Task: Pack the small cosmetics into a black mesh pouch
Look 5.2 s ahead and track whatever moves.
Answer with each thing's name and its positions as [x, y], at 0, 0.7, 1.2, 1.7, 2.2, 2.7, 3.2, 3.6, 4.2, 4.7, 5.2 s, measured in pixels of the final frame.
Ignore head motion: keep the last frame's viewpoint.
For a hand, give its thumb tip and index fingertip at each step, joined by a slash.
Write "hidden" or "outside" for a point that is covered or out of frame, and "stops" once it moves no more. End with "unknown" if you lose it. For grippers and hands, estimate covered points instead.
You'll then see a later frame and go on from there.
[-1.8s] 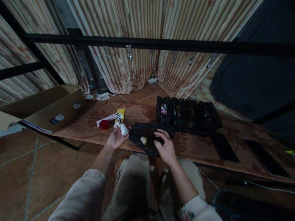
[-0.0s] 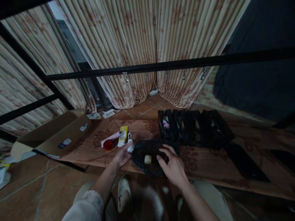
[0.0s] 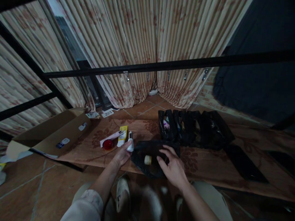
white bottle with silver cap: [130, 143] [121, 124] [123, 123] [129, 127] [130, 127] [129, 126] [123, 123] [132, 137] [142, 145] [145, 144] [141, 137]
black mesh pouch: [153, 157] [133, 143] [135, 145] [139, 145] [142, 148] [145, 147] [151, 143] [159, 148] [151, 141] [156, 145] [152, 149]
left hand: [132, 141]/[133, 141] [126, 125]/[125, 128] [130, 127]/[127, 129] [134, 130]/[131, 133] [135, 131]/[132, 133] [133, 129]/[130, 132] [129, 127]/[128, 127] [134, 147]/[140, 138] [143, 156]/[143, 151] [146, 153]/[144, 150] [143, 144]/[141, 143]
right hand: [160, 157]/[159, 151] [140, 141]/[140, 139] [150, 141]/[148, 137] [156, 140]/[151, 138] [152, 142]/[152, 138] [155, 142]/[159, 150] [160, 138]/[164, 144] [162, 137]/[165, 145] [156, 140]/[156, 144] [159, 137]/[159, 142] [156, 139]/[159, 137]

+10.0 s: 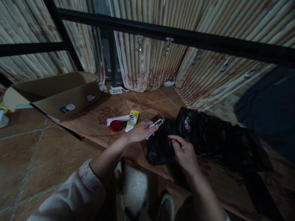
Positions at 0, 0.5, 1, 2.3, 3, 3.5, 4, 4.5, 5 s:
white bottle with silver cap: [155, 125] [155, 126] [155, 125] hidden [140, 140] [141, 143] [153, 142] [152, 133] [157, 135]
black mesh pouch: [160, 142] [160, 143] [161, 143] [155, 141] [155, 141] [152, 143] [153, 141] [154, 139] [153, 138]
right hand: [173, 140]/[167, 138] [173, 140]/[168, 137] [174, 140]/[168, 137] [164, 151]/[168, 129] [159, 155]/[159, 136] [158, 156]/[157, 138] [161, 152]/[161, 135] [163, 148]/[166, 130] [163, 146]/[163, 131]

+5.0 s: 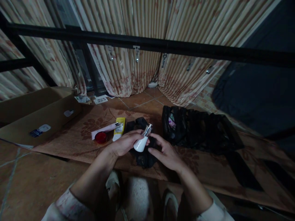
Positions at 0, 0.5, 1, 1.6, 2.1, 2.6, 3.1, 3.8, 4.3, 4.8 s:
white bottle with silver cap: [143, 139] [150, 140] [151, 139] [152, 139] [150, 140] [149, 141] [148, 141] [146, 145] stops
left hand: [146, 137]/[149, 136] [154, 145]/[153, 139] [154, 146]/[155, 140] [152, 141]/[154, 141] [151, 143]/[155, 140] [149, 142]/[154, 140] [150, 142]/[153, 144] [145, 147]/[148, 150] stops
right hand: [150, 149]/[148, 135] [155, 139]/[152, 135] [152, 144]/[152, 135] [156, 142]/[153, 138] [155, 143]/[152, 140] [153, 145]/[151, 140] [152, 145]/[151, 141] [149, 148]/[147, 145] stops

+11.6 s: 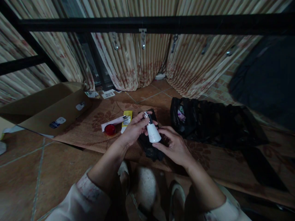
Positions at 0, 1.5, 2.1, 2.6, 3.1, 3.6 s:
left hand: [151, 119]/[153, 113] [153, 120]/[154, 114] [152, 119]/[153, 114] [150, 116]/[153, 115] [151, 118]/[152, 118] [153, 119]/[152, 122]

